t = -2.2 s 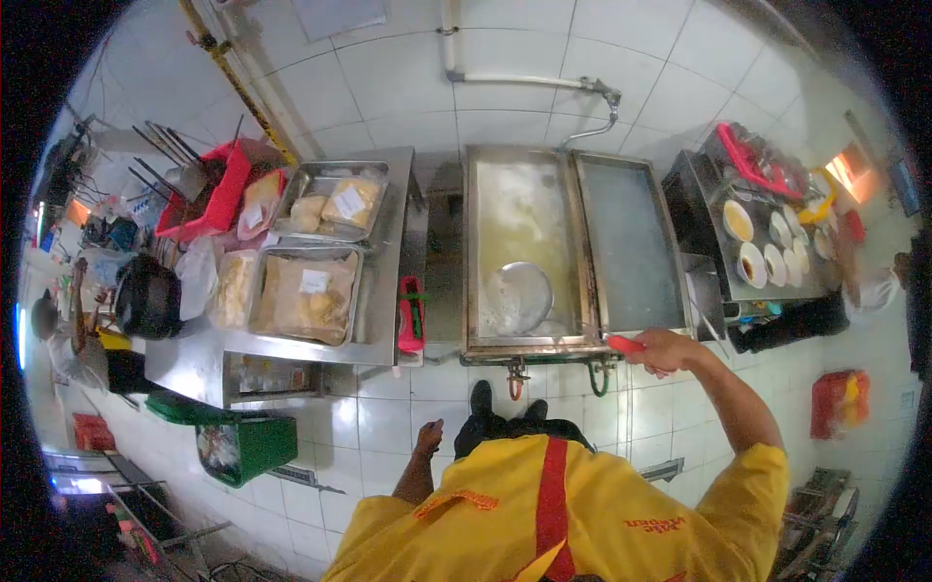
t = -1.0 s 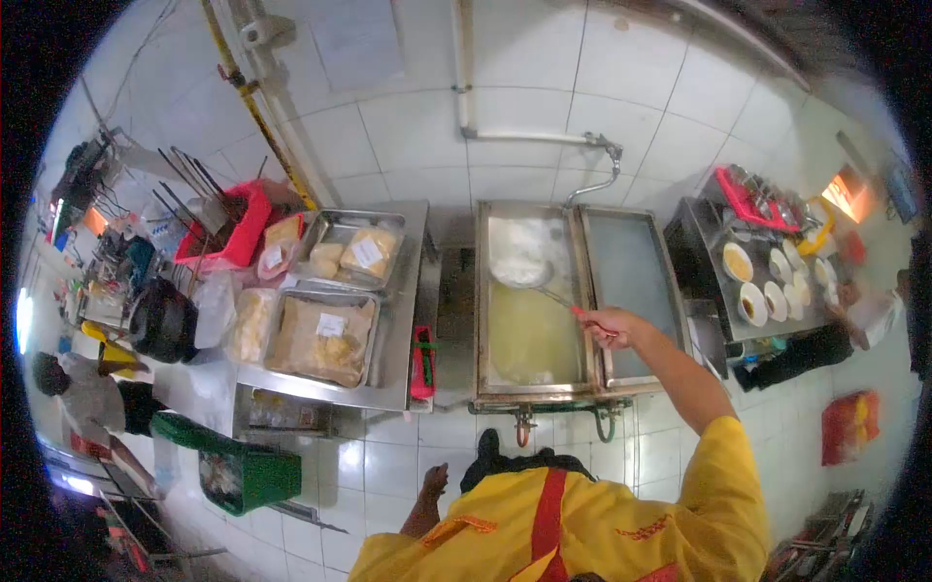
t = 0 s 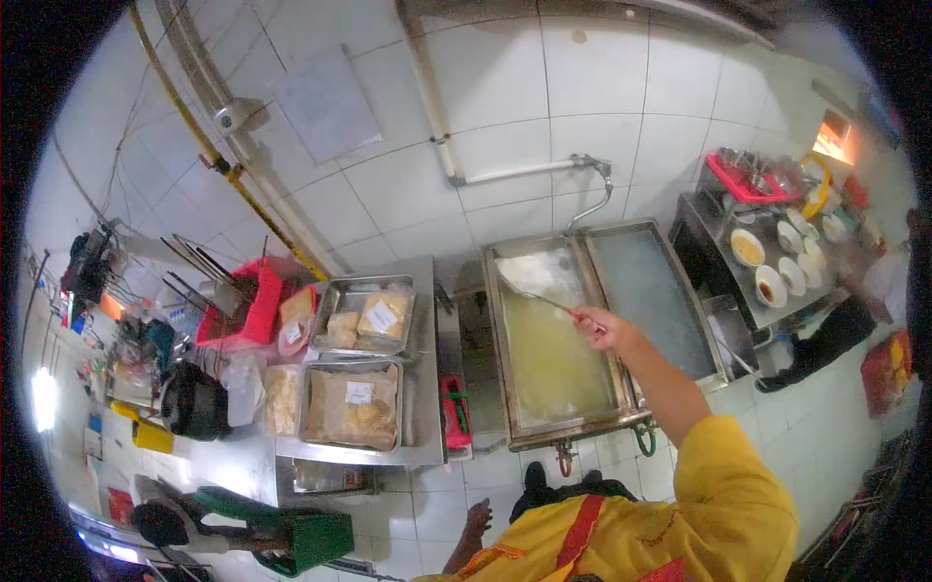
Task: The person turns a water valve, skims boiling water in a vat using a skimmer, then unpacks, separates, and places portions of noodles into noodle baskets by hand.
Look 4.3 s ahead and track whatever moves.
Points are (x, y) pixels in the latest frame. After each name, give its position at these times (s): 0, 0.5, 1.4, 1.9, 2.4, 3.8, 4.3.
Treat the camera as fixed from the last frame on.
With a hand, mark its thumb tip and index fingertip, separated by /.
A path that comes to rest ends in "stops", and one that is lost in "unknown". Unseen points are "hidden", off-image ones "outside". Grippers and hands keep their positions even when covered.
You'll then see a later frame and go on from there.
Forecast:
metal skimmer with red handle: (524, 282) (554, 277) (558, 332) (677, 398) (744, 334) (729, 343) (744, 356)
left hand: (488, 499)/(490, 504) (489, 501)/(488, 505) (495, 500)/(493, 505) (517, 474)/(512, 480) (519, 474)/(515, 478) (507, 521)/(504, 523) (467, 552)/(464, 550)
right hand: (573, 310)/(578, 319) (583, 319)/(589, 328) (649, 420)/(651, 424) (748, 500)/(750, 507) (770, 427)/(774, 429) (760, 421)/(769, 408) (637, 427)/(650, 407)

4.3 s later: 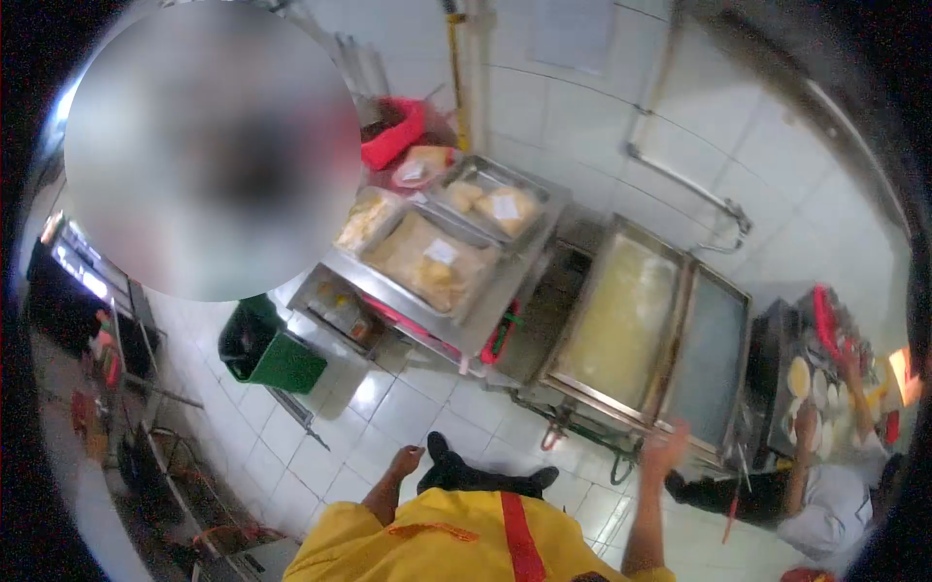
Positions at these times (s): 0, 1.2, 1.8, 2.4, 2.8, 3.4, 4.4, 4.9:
portion of yellow noodles: (434, 276) (416, 260) (425, 259) (448, 271) (446, 273) (483, 270) (436, 273) (456, 278)
clear plastic noodle bag with white label: (440, 255) (433, 245) (438, 240) (430, 236) (426, 232) (428, 236) (413, 222) (413, 222)
left hand: (424, 453)/(421, 450) (399, 232)/(406, 234) (413, 214)/(426, 230) (422, 229)/(434, 245) (417, 219)/(428, 235) (413, 228)/(414, 240) (421, 223)/(431, 242) (414, 224)/(424, 244)
right hand: (653, 434)/(672, 425) (418, 232)/(416, 236) (427, 220)/(428, 227) (426, 222)/(436, 222) (445, 228)/(436, 227) (467, 250)/(453, 244) (415, 230)/(431, 226) (452, 238)/(446, 232)

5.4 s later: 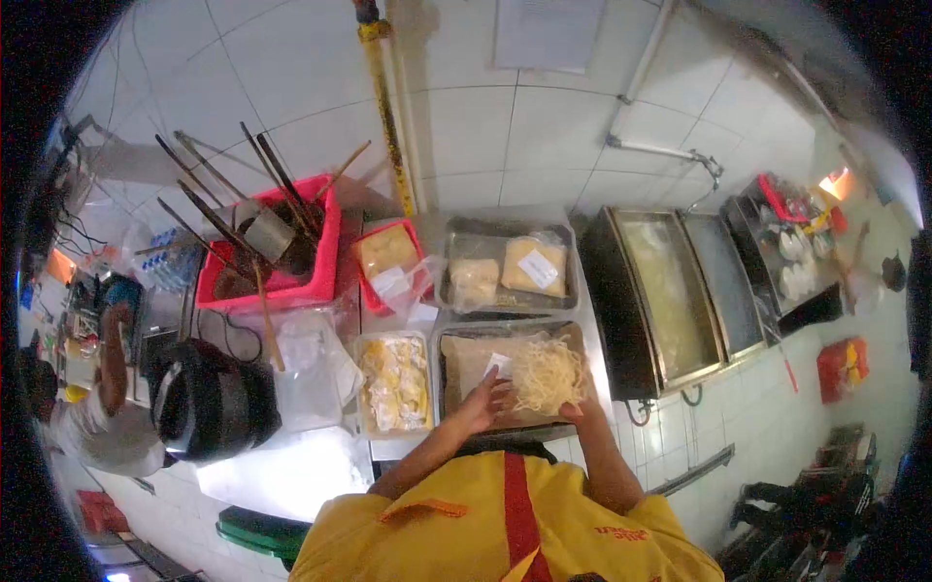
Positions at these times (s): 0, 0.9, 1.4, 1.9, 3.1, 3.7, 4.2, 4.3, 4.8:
portion of yellow noodles: (546, 374) (529, 380) (510, 368) (516, 390) (526, 381) (527, 384) (533, 390) (531, 380) (568, 356)
left hand: (495, 369)/(512, 381) (505, 354)/(532, 359) (490, 343)/(520, 350) (492, 347)/(508, 351) (506, 374)/(506, 376) (481, 358)/(488, 353) (483, 373)/(485, 371) (501, 378)/(501, 374) (505, 361)/(517, 362)
right hand: (586, 351)/(547, 350) (547, 365)/(543, 354) (557, 376)/(553, 366) (540, 366)/(508, 368) (567, 355)/(564, 352) (554, 363)/(527, 361) (539, 377)/(533, 364) (545, 363)/(539, 351) (571, 361)/(583, 336)

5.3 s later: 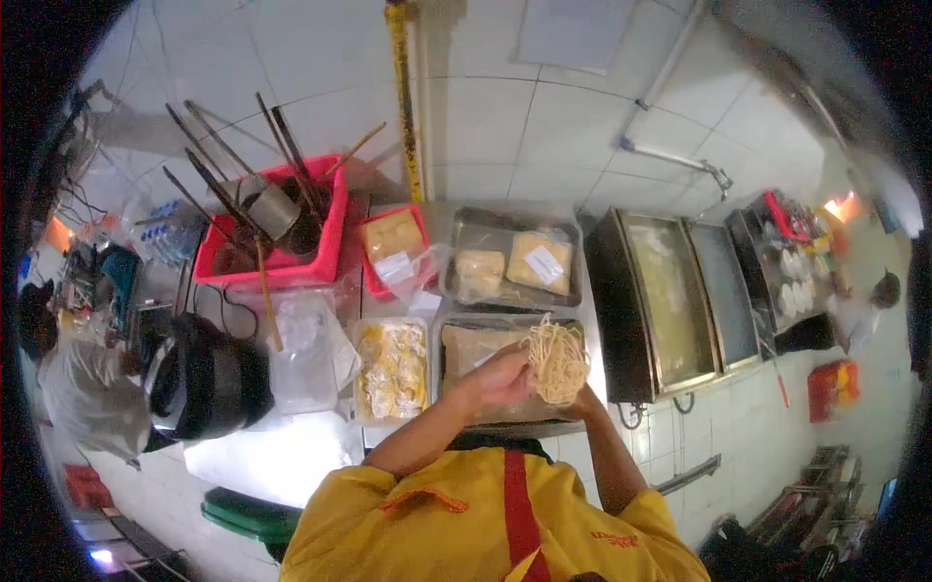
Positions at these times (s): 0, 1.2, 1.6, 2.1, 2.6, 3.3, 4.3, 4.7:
portion of yellow noodles: (556, 364) (521, 366) (521, 366) (521, 366) (521, 366) (521, 366) (507, 372) (525, 352)
left hand: (539, 341)/(558, 343) (472, 384)/(473, 372) (460, 377)/(458, 368) (524, 385)/(521, 360) (493, 371)/(478, 354) (502, 360)/(493, 349) (494, 381)/(492, 365) (540, 342)/(537, 313)
right hand: (543, 400)/(544, 368) (518, 336)/(519, 324) (490, 287)/(493, 279) (537, 246)/(548, 233) (550, 238)/(555, 236) (555, 219)/(556, 220) (513, 288)/(509, 283) (545, 339)/(529, 333)

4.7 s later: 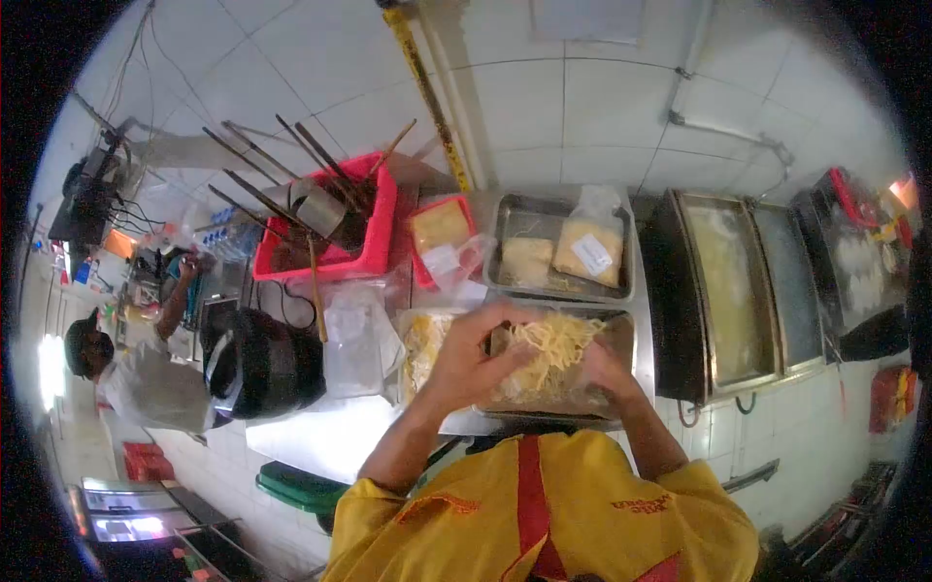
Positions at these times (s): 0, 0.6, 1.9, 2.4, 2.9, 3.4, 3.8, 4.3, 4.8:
portion of yellow noodles: (550, 351) (546, 361) (547, 401) (543, 380) (534, 376) (556, 366) (582, 342) (576, 355) (572, 357)
metal noodle basket with wooden handle: (310, 239) (310, 239) (310, 239) (310, 239) (310, 239) (310, 239) (311, 238) (299, 239) (288, 238)
left hand: (535, 350)/(534, 319) (568, 342)/(564, 321) (556, 377)/(555, 343) (538, 369)/(540, 355) (507, 394)/(502, 367) (353, 357)/(353, 358) (324, 295)/(318, 285) (162, 228)/(172, 220) (120, 232)/(107, 248)
right hand: (582, 335)/(568, 327) (571, 335)/(535, 338) (542, 354)/(546, 344) (548, 344)/(544, 331) (535, 360)/(536, 324) (552, 362)/(557, 334) (612, 316)/(579, 303) (558, 351)/(565, 340) (548, 382)/(541, 351)

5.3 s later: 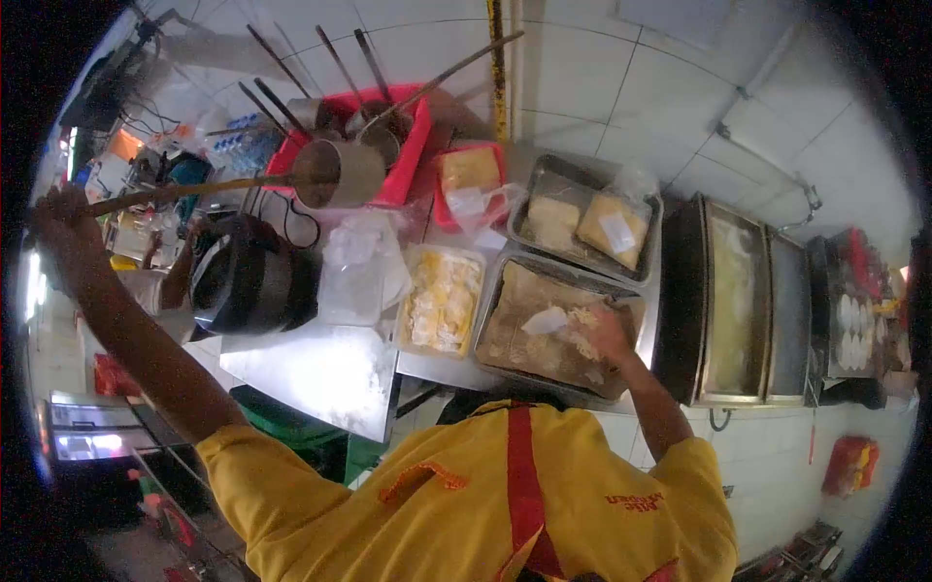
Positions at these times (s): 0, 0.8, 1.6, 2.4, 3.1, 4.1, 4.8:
portion of yellow noodles: (590, 332) (596, 291) (508, 350) (348, 371) (335, 375) stops
clear plastic noodle bag with white label: (546, 323) (546, 323) (546, 323) (546, 323) (546, 323) (535, 328) (524, 312)
metal noodle basket with wooden handle: (335, 175) (542, 356) (507, 352) (335, 371) (316, 373) (343, 369) (343, 369)
yellow wonton: hidden hidden hidden hidden (447, 308) (337, 370) (337, 370)
left hand: (74, 182)/(60, 198) (421, 151)/(457, 206) (477, 257)/(486, 303) (138, 430)/(167, 435) (166, 434)/(167, 391) (414, 393)/(414, 370) (510, 331)/(498, 303)
right hand: (573, 326)/(581, 307) (613, 259)/(606, 245) (495, 302)/(485, 288) (438, 301)/(443, 286) (419, 319)/(426, 312) (527, 320)/(541, 309) (529, 324)/(538, 331)

